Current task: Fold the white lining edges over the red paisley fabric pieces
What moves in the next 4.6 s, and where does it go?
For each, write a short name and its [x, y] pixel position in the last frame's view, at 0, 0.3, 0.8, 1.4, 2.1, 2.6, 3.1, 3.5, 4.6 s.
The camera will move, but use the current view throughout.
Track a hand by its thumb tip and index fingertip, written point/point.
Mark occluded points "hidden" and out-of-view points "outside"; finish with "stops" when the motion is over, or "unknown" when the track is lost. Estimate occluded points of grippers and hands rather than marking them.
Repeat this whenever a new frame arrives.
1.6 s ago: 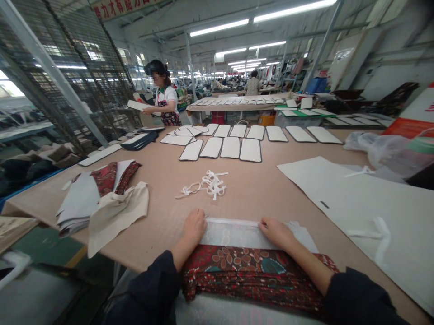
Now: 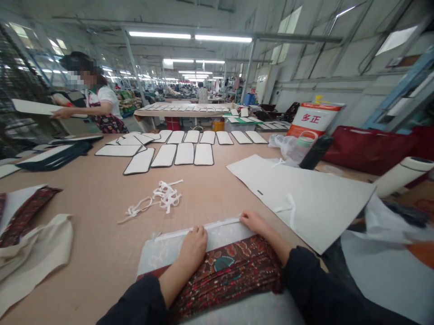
red paisley fabric piece with white lining: [212, 238] [215, 236] [214, 235] [205, 242] [218, 234] [203, 231] [205, 230] [205, 232] [204, 234]
white tape strip: [207, 227] [211, 225] [211, 224] [203, 230] [219, 223] [201, 225] stops
left hand: [202, 238]/[205, 235] [204, 237]/[210, 227] [205, 238]/[211, 228] [166, 251]/[173, 245] [217, 226]/[219, 225] [239, 217]/[238, 216] [239, 217]/[237, 210] [241, 221]/[240, 216] [240, 221]/[242, 217]

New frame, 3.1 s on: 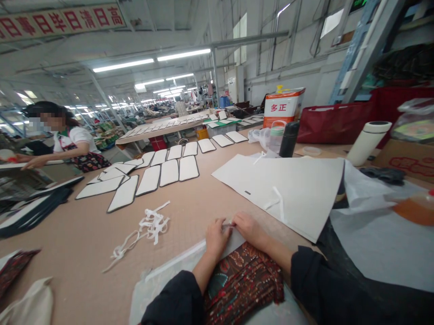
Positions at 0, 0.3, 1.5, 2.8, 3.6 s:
red paisley fabric piece with white lining: [195, 255] [196, 257] [197, 258] [198, 258] [213, 255]
left hand: [229, 229]/[227, 222] [230, 233]/[230, 228] [231, 233]/[233, 227] [229, 232]/[230, 229] [207, 245]/[209, 250]
right hand: [235, 225]/[234, 228] [237, 228]/[235, 229] [235, 220]/[234, 223] [234, 221]/[231, 222] [231, 237]/[229, 242]

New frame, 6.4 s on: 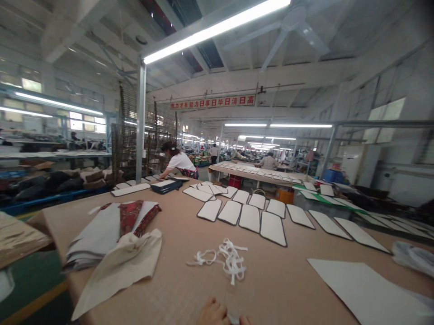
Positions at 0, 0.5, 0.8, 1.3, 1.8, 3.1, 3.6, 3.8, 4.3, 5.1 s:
red paisley fabric piece with white lining: [234, 320] outside outside outside outside outside outside outside stops
left hand: [235, 324]/[225, 322] [225, 324]/outside [218, 319]/[221, 309] [220, 318]/[222, 316] [218, 321]/[221, 321] [219, 320]/[222, 316] [218, 318]/[220, 308] [219, 318]/[224, 307] [220, 315]/[220, 313] [221, 315]/[221, 319]

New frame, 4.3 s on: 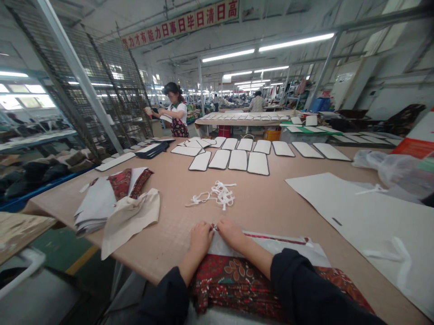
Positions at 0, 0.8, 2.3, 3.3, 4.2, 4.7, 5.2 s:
red paisley fabric piece with white lining: [264, 247] [265, 247] [265, 246] [265, 247] [265, 247] [258, 249] [254, 245]
left hand: [212, 232]/[212, 231] [213, 232]/[213, 234] [211, 231]/[212, 230] [211, 232]/[212, 227] [215, 233]/[218, 232] [216, 235]/[217, 237] [213, 239]/[213, 220]
right hand: [221, 229]/[220, 231] [220, 226]/[220, 227] [220, 226]/[220, 227] [219, 229]/[217, 229] [221, 234]/[220, 235] [251, 240]/[250, 244] [263, 247]/[261, 249]

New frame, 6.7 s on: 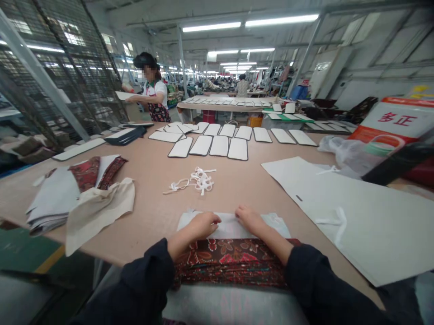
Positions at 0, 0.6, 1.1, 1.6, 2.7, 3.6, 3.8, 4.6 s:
red paisley fabric piece with white lining: [229, 227] [231, 223] [232, 225] [223, 224] [229, 226] [222, 230] stops
white tape strip: hidden hidden hidden hidden [222, 190] [222, 218] stops
left hand: [216, 225]/[221, 223] [230, 217]/[231, 217] [201, 219]/[202, 217] [202, 229]/[204, 229] [212, 201]/[213, 204] unknown
right hand: [239, 218]/[237, 217] [237, 220]/[236, 218] [263, 218]/[259, 215] unknown

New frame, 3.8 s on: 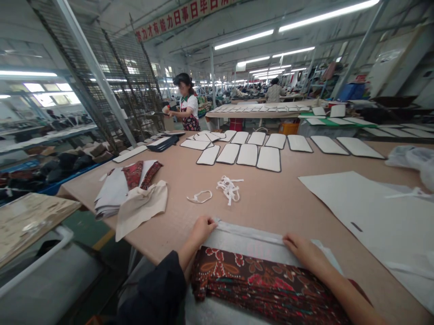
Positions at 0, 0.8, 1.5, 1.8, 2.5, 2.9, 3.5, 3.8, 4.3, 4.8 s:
red paisley fabric piece with white lining: [248, 246] [248, 243] [257, 241] [258, 239] [276, 243] [277, 241] [274, 244] [262, 243] [277, 241] [269, 234]
white tape strip: [248, 232] [249, 230] [256, 228] [258, 228] [271, 229] [273, 229] [272, 230] [261, 230] [276, 230] [263, 227]
left hand: [215, 226]/[215, 227] [214, 225]/[216, 227] [223, 229]/[230, 223] [234, 228]/[235, 228] [268, 241]/[271, 239] [268, 241]/[271, 240] [265, 241]/[269, 239] [222, 231]/[229, 230] [273, 232]/[273, 233] [317, 239]/[312, 236]
right hand: [286, 241]/[285, 246] [286, 239]/[285, 242] [288, 236]/[285, 238] [286, 235]/[285, 236] [323, 243]/[319, 240] [324, 244]/[318, 237] [292, 244]/[284, 241] unknown

